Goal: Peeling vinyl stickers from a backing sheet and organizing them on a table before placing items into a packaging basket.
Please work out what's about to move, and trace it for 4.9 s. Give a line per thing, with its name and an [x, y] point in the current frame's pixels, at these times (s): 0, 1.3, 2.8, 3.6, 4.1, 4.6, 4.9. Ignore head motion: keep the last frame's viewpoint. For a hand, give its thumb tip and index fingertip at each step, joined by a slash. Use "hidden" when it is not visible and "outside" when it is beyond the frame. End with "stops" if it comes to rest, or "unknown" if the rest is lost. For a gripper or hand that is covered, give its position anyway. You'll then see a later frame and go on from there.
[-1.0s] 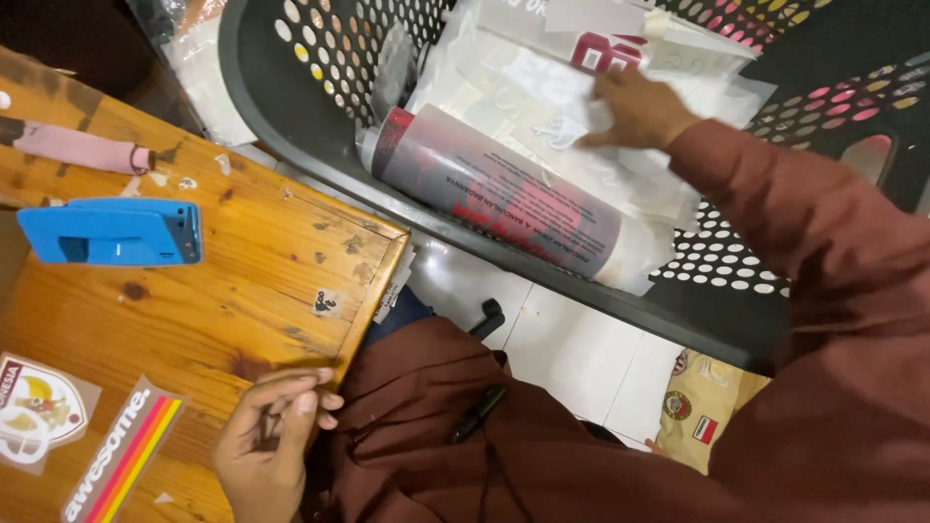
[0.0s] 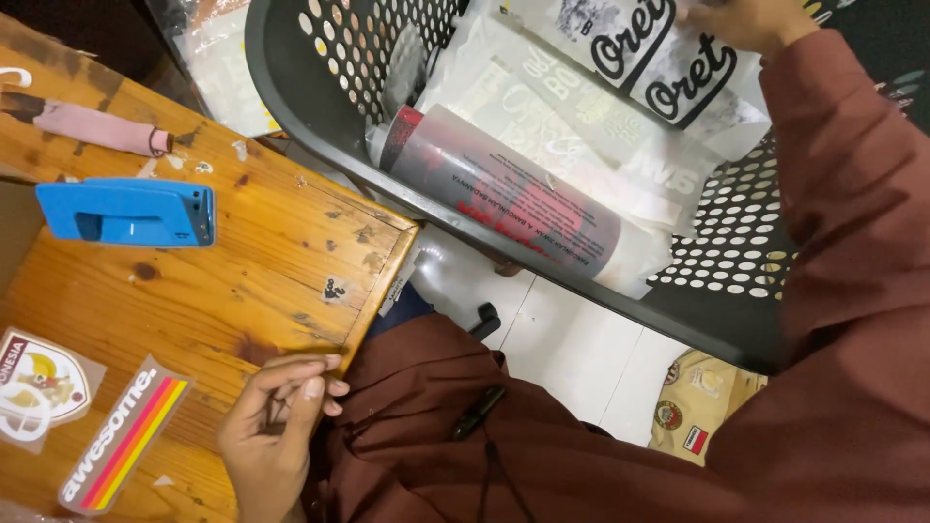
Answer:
sticker sheet with red B and BIG ORET lettering: hidden [551, 62] [489, 114] stops
stack of translucent white sticker sheets: [639, 73] [624, 91] hidden hidden [615, 92] [612, 92] [603, 79]
right hand: [684, 14]/[683, 1] [580, 136]/[601, 104] unknown

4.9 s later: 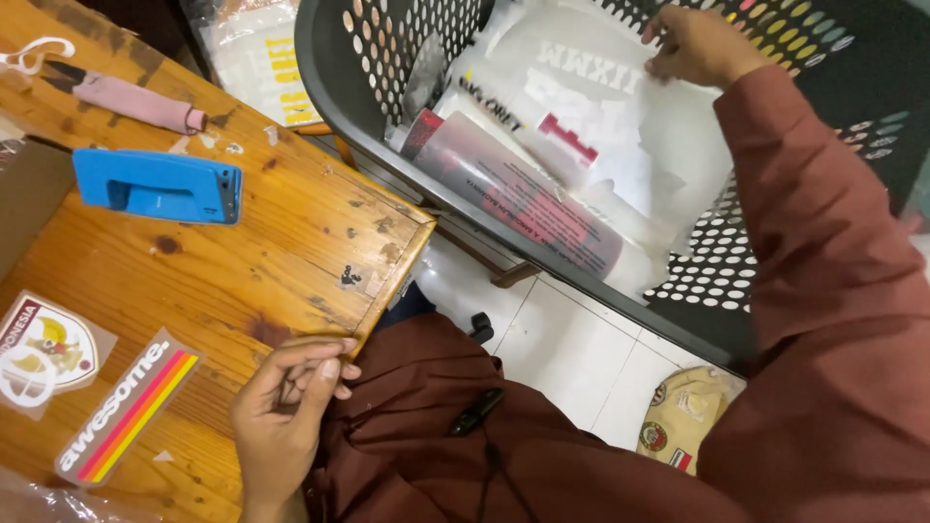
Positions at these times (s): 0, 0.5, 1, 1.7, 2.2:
sticker sheet with red B and BIG ORET lettering: [530, 128] [530, 128] [530, 128] [552, 60] [602, 33]
stack of translucent white sticker sheets: [618, 102] [599, 105] [611, 109] [586, 143] [586, 143]
right hand: [652, 66]/[648, 44] [643, 63]/[630, 64] [617, 102]/[601, 86] [573, 91]/[567, 74] outside

